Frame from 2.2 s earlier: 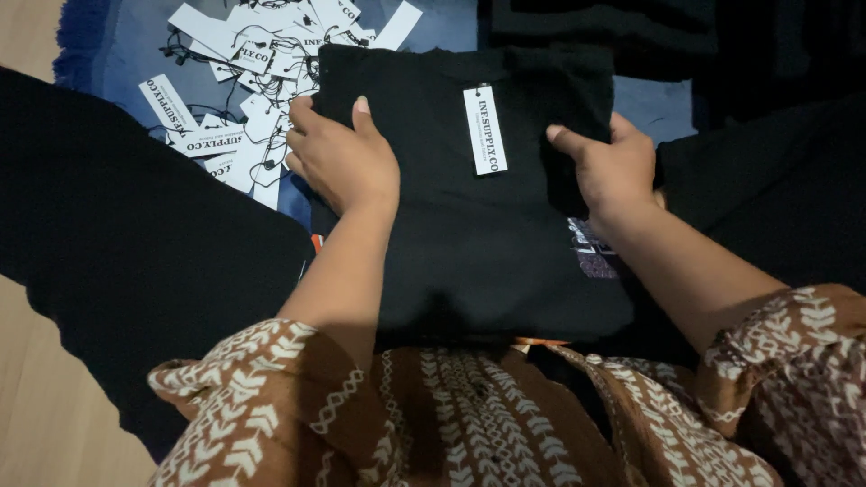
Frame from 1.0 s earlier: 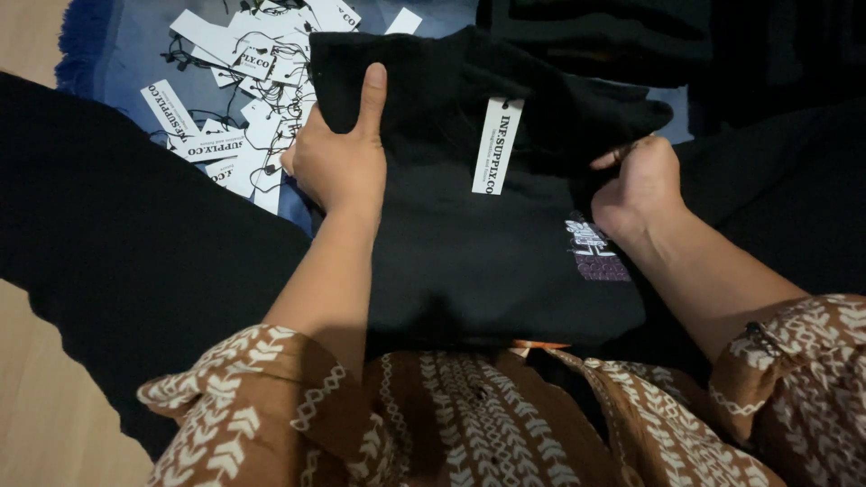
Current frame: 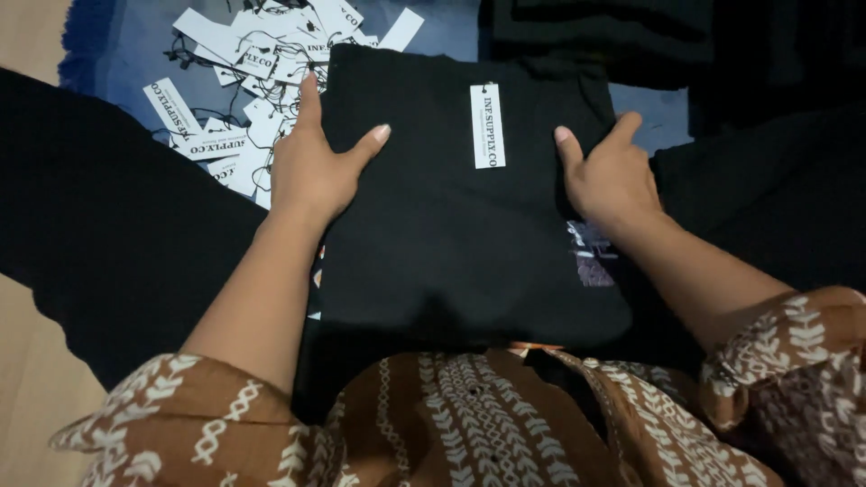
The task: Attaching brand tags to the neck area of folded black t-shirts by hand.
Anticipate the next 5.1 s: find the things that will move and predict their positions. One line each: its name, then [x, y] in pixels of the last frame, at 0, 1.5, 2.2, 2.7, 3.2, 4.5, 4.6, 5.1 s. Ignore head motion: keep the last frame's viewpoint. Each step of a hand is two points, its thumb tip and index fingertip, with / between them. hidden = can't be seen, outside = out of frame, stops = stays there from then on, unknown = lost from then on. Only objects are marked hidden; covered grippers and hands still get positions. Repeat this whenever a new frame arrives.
white brand tag with black string: [487, 126] [486, 106] [495, 128] [491, 129] stops
left hand: [377, 136]/[307, 79] [490, 121]/[478, 115] [515, 159]/[496, 110] [510, 160]/[503, 128] [510, 166]/[491, 131] [477, 135]/[444, 106] [480, 137]/[448, 110] [488, 139]/[457, 118]
right hand: [566, 134]/[621, 127] [544, 174]/[501, 124] [546, 178]/[505, 137] [546, 167]/[506, 139] [531, 164]/[527, 112] [544, 165]/[553, 115] [542, 166]/[553, 117] [542, 170]/[522, 119]

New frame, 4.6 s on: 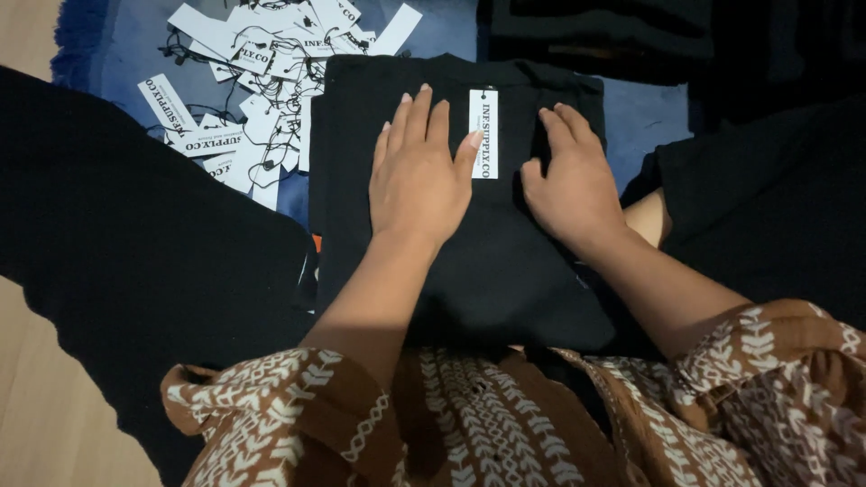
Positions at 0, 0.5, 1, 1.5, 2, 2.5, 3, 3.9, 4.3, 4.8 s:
white brand tag with black string: [483, 134] [483, 134] [485, 125] [488, 118] [486, 126] [486, 133] [484, 132] [479, 130] [482, 119] [421, 139]
left hand: [473, 137]/[438, 107] [481, 139]/[448, 115] [498, 161]/[482, 130] [499, 146]/[486, 130] [502, 151]/[480, 126] [499, 177]/[481, 134] [378, 124]/[348, 91] [353, 125]/[319, 103] [360, 113]/[319, 102] [364, 115]/[303, 94]
right hand: [538, 167]/[549, 113] [538, 172]/[517, 117] [536, 173]/[503, 124] [536, 178]/[500, 134] [537, 181]/[499, 142] [546, 172]/[515, 119] [571, 158]/[604, 108] [535, 144]/[563, 125] [557, 131]/[601, 118] [533, 177]/[529, 151]

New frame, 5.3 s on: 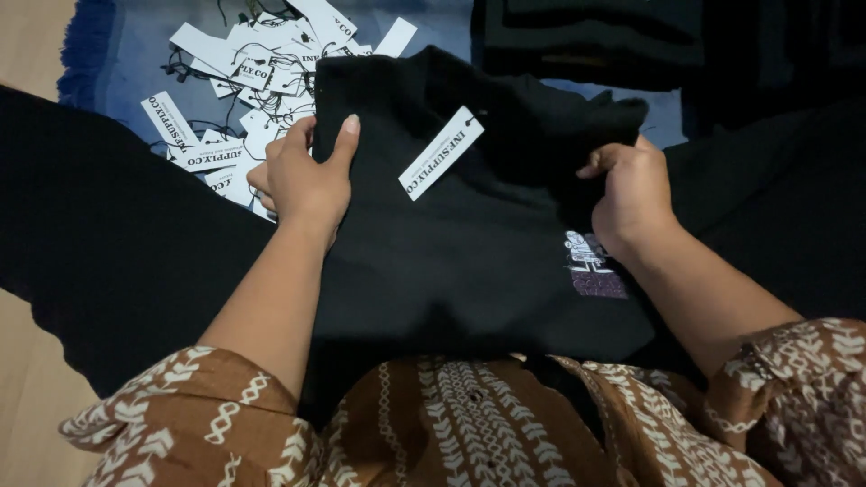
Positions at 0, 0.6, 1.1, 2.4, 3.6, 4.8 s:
folded black t-shirt with small cartoon print: [467, 214] [475, 204] [469, 215] [461, 233] outside outside
white brand tag with black string: [441, 153] [470, 147] [463, 140] [458, 146] outside outside
left hand: [357, 121]/[314, 123] [362, 120]/[330, 103] [349, 126]/[293, 118] [359, 152]/[357, 133] outside outside
right hand: [587, 175]/[586, 152] [607, 167]/[615, 162] [586, 129]/[587, 142] [585, 129]/[607, 127] outside outside

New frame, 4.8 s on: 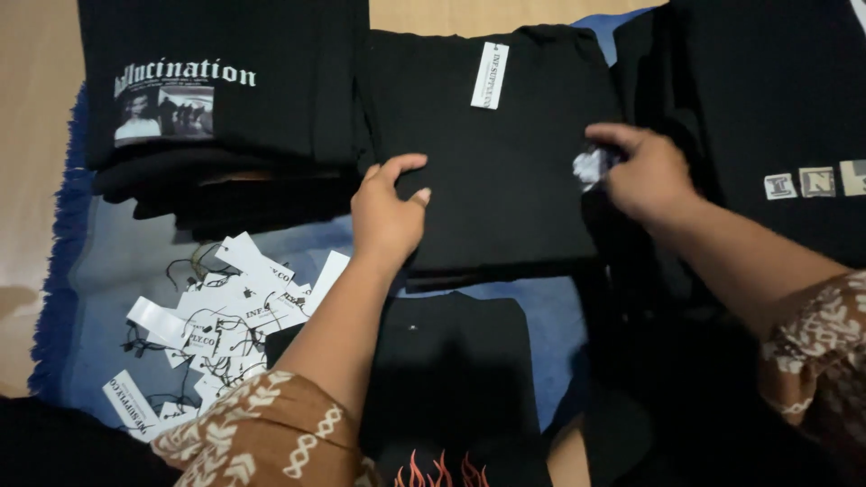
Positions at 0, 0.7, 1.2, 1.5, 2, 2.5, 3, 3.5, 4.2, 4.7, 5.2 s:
folded black t-shirt with small cartoon print: [494, 152] [504, 198] stops
white brand tag with black string: [490, 76] [490, 113] [490, 113] hidden hidden hidden hidden hidden hidden hidden hidden
white brand tag with black string: hidden hidden hidden hidden hidden hidden hidden [275, 372] [317, 389] stops
left hand: [427, 196]/[425, 165] [414, 295]/[400, 274] [439, 360]/[429, 321] [445, 352]/[434, 311] [368, 316]/[372, 328] [293, 337]/[291, 331] [271, 312]/[280, 307] [381, 333]/[383, 329] [442, 357]/[438, 359] stops
right hand: [609, 173]/[585, 135] [539, 283]/[560, 224] [464, 356]/[459, 303] [467, 370]/[450, 317] [463, 373]/[448, 325] [461, 371]/[447, 323] [459, 373]/[445, 325] [457, 372]/[444, 324] [443, 373]/[430, 339] [462, 352]/[447, 338] [447, 361]/[441, 349]

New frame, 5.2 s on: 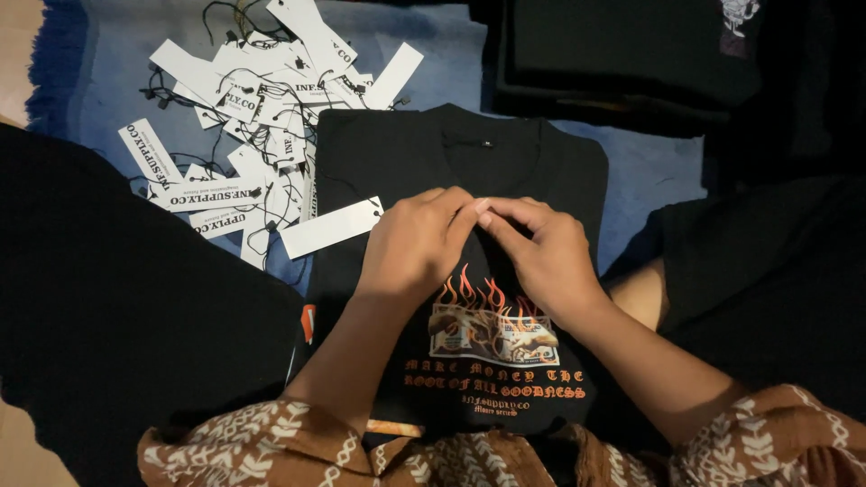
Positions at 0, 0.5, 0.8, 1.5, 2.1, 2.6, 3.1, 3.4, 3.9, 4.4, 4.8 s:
white brand tag with black string: [332, 227] [304, 247] [282, 241] [323, 216] [326, 216] [329, 213] [328, 228] [333, 223] [335, 199] stops
left hand: [480, 207]/[472, 220] [460, 208]/[419, 219] [426, 181]/[372, 191] [504, 214]/[504, 191] [489, 208]/[483, 204] [500, 162]/[494, 162] [475, 149]/[471, 140] [476, 153]/[476, 148] [468, 145]/[467, 142] [474, 147]/[475, 148] [464, 140]/[464, 135]
right hand: [484, 220]/[477, 207] [504, 202]/[491, 200] [503, 204]/[490, 202] [490, 213]/[484, 215] [507, 192]/[489, 217] [512, 178]/[518, 166] [500, 150]/[509, 147] [494, 158]/[502, 140] [496, 136]/[510, 133] [484, 140]/[494, 125] [478, 145]/[486, 125]

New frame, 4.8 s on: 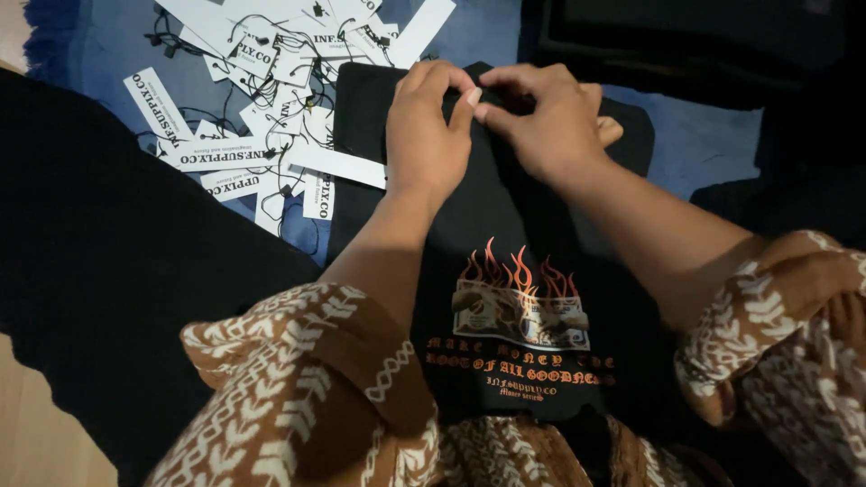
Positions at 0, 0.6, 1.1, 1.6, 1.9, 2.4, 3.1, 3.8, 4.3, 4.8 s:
left hand: [470, 102]/[470, 96] [473, 106]/[472, 106] [495, 102]/[494, 105] [491, 94]/[489, 99] [487, 93]/[488, 100] [487, 90]/[488, 96] [487, 91]/[486, 95] [492, 91]/[490, 97] stops
right hand: [483, 110]/[490, 92] [493, 116]/[499, 116] [523, 105]/[524, 89] [528, 93]/[526, 91] [527, 94]/[525, 94] [524, 95]/[523, 89] [525, 95]/[521, 88] stops

